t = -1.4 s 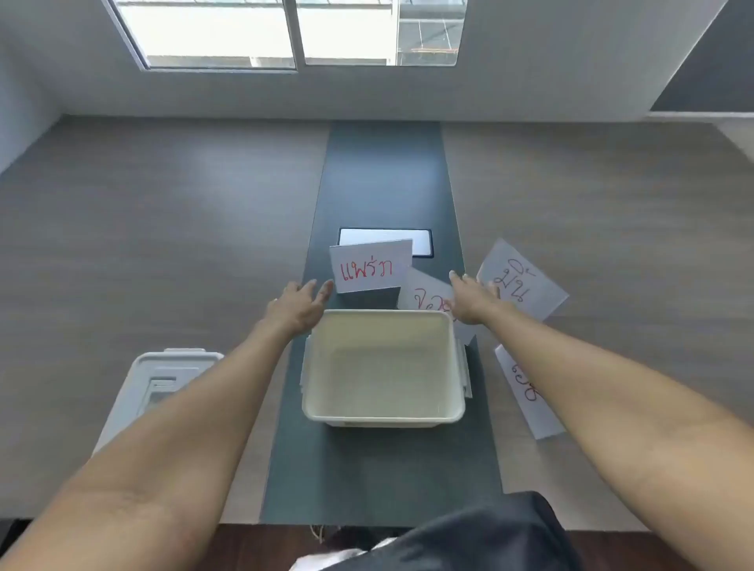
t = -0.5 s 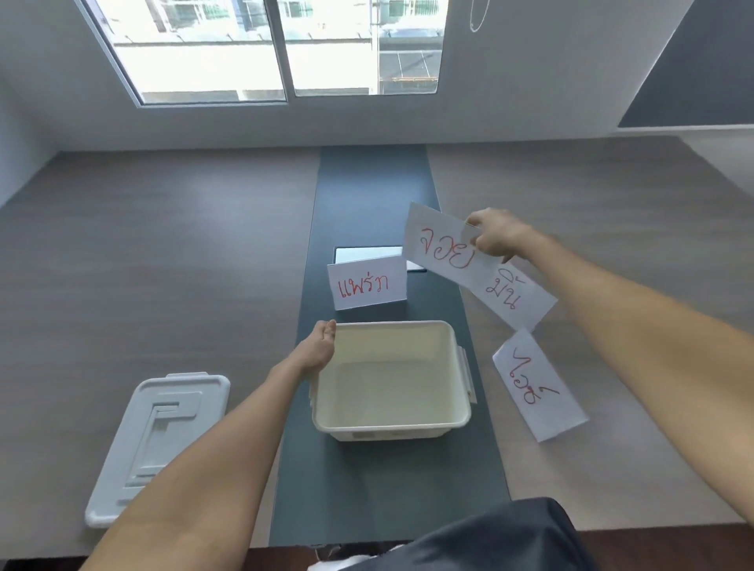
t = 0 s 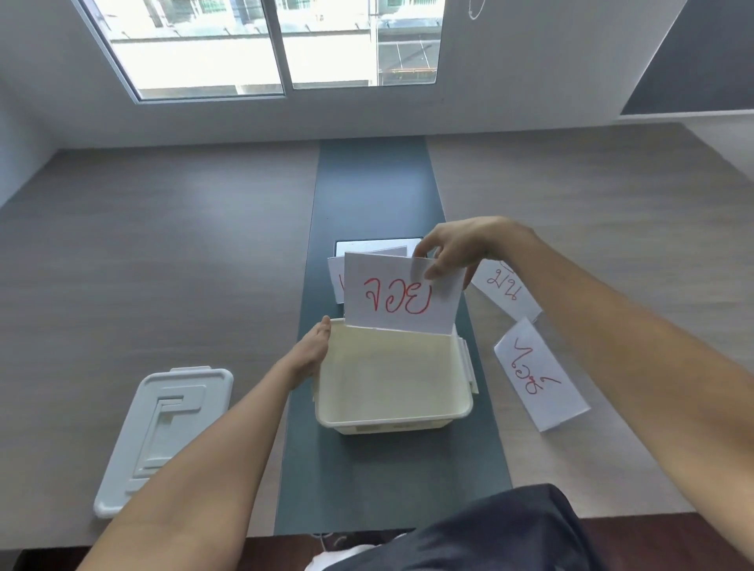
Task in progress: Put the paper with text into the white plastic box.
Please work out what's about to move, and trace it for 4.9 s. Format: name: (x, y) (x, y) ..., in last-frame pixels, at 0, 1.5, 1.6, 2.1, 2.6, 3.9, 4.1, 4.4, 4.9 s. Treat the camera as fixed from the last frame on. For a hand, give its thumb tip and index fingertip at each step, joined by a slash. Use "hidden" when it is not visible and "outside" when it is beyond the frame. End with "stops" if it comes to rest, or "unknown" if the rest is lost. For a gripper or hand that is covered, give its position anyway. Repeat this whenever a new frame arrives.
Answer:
white paper card with red text จอย: (402, 294) (402, 411) (402, 411) hidden hidden hidden hidden hidden hidden
white paper card with red text ไอซ์: (540, 376) (540, 376) (540, 376) (540, 370) (484, 263) (397, 392) (389, 387) stops
white paper card with red text แพร่วา: (339, 276) (339, 276) (339, 276) (339, 276) (339, 276) (339, 276) (339, 276) (339, 276) (352, 242)
white plastic box: (394, 374) (404, 367) (411, 368) (417, 367) (414, 370) (396, 353) (398, 352) (393, 349) (384, 340)
left hand: (329, 312)/(335, 327) (350, 301)/(356, 321) (360, 301)/(366, 317) (372, 300)/(379, 314) (362, 304)/(367, 318) (338, 296)/(347, 318) (338, 295)/(348, 314) (332, 293)/(343, 312) (316, 291)/(327, 310)
right hand: (428, 278)/(414, 271) (479, 281)/(473, 284) (503, 293)/(503, 286) (540, 367)/(542, 357) (491, 246)/(489, 243) (396, 376)/(400, 384) (394, 342)/(396, 349) (399, 283)/(397, 290) (392, 249)/(386, 238)

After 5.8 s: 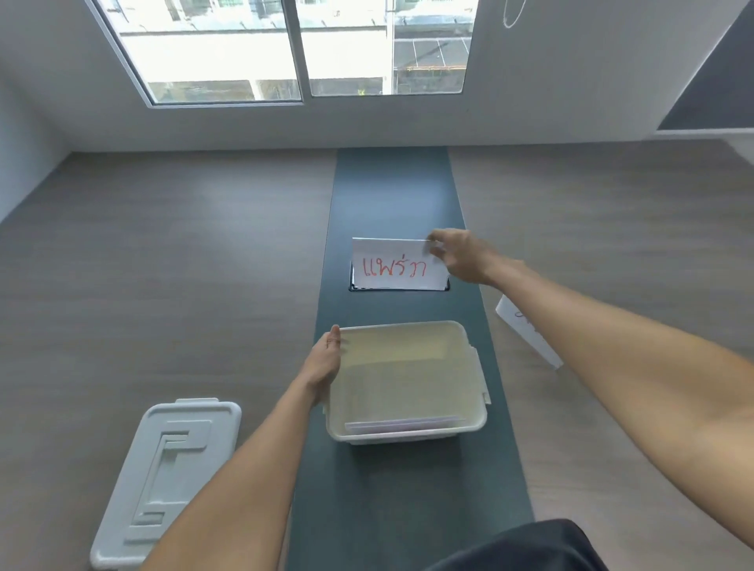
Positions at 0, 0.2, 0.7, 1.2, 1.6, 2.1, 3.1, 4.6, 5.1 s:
white paper card with red text แพร่วา: (399, 264) (397, 270) (402, 392) (408, 422) (408, 422) (408, 422) (408, 422) hidden hidden
white paper card with red text มิ้น: (529, 331) (529, 331) (529, 331) (529, 331) (529, 331) (549, 318) (508, 270) (417, 407) (415, 405)
white plastic box: (404, 381) (403, 382) (404, 388) (402, 382) (418, 383) (448, 380) (440, 384) (415, 374) (417, 395)
left hand: (336, 324)/(349, 338) (337, 324)/(348, 342) (337, 325)/(350, 342) (337, 325)/(349, 342) (356, 320)/(364, 343) (398, 310)/(402, 332) (384, 317)/(387, 334) (354, 317)/(360, 335) (335, 298)/(346, 321)
right hand: (436, 253)/(427, 256) (439, 254)/(430, 260) (431, 361)/(421, 362) (413, 376)/(416, 383) (441, 301)/(438, 309) (547, 294)/(542, 286) (536, 277)/(530, 263) (444, 400)/(434, 394) (419, 316)/(418, 322)

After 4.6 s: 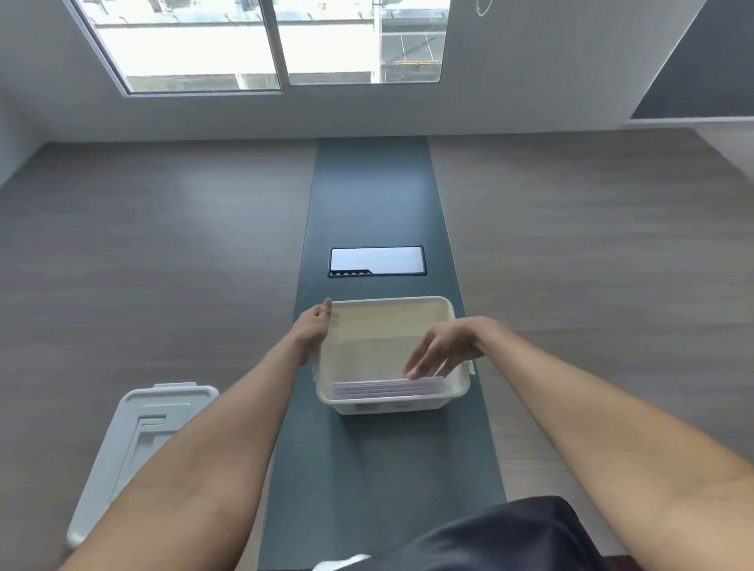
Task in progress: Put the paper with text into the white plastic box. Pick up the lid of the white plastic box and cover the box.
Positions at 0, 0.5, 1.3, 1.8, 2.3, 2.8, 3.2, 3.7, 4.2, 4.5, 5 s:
white plastic lid with handle: (143, 456) (143, 456) (143, 456) (143, 456) (136, 464) (161, 453) (174, 365) (311, 278) (386, 295) (387, 324) (392, 341)
white plastic box: (390, 354) (389, 380) stops
left hand: (329, 300)/(336, 318) (309, 281)/(321, 304) (74, 362)/(107, 373) outside/(41, 541) (104, 546)/(108, 553) (131, 547)/(130, 538) (114, 441)/(106, 444) (240, 312)/(235, 302) (312, 287)/(309, 297) (314, 318)/(310, 327) (317, 336)/(316, 340)
right hand: (413, 375)/(406, 371) (390, 296)/(390, 303) (223, 326)/(237, 317) (142, 373)/(166, 385) (157, 389)/(191, 399) (210, 374)/(215, 383) (238, 309)/(253, 315) (382, 254)/(382, 256) (451, 276)/(461, 287) (453, 307)/(460, 320) (459, 321)/(465, 332)

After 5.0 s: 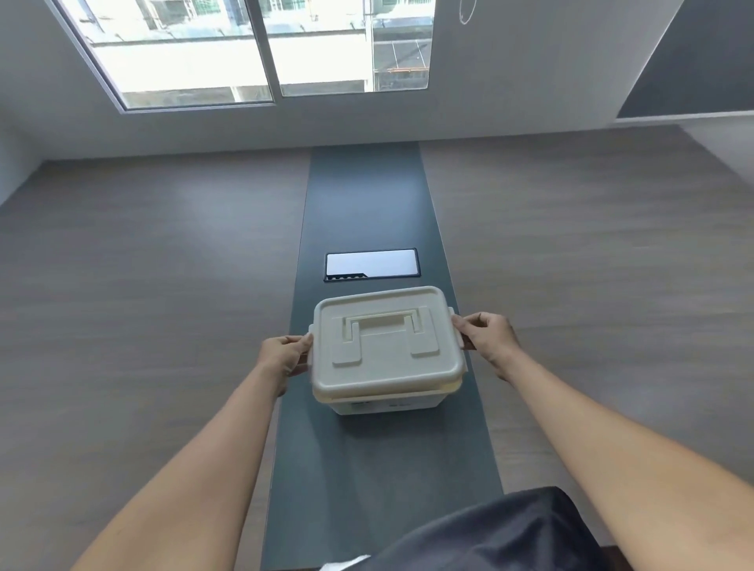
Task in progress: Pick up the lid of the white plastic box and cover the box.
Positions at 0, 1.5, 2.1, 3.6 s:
white plastic lid with handle: (385, 340) (386, 343) (385, 342) (383, 320)
white plastic box: (388, 398) (388, 398) (387, 397) (384, 374)
left hand: (313, 337)/(312, 342) (313, 334)/(329, 346) (312, 340)/(321, 341) (327, 313)/(327, 321)
right hand: (450, 318)/(457, 329) (448, 324)/(447, 335) (448, 321)/(445, 329) (428, 305)/(434, 314)

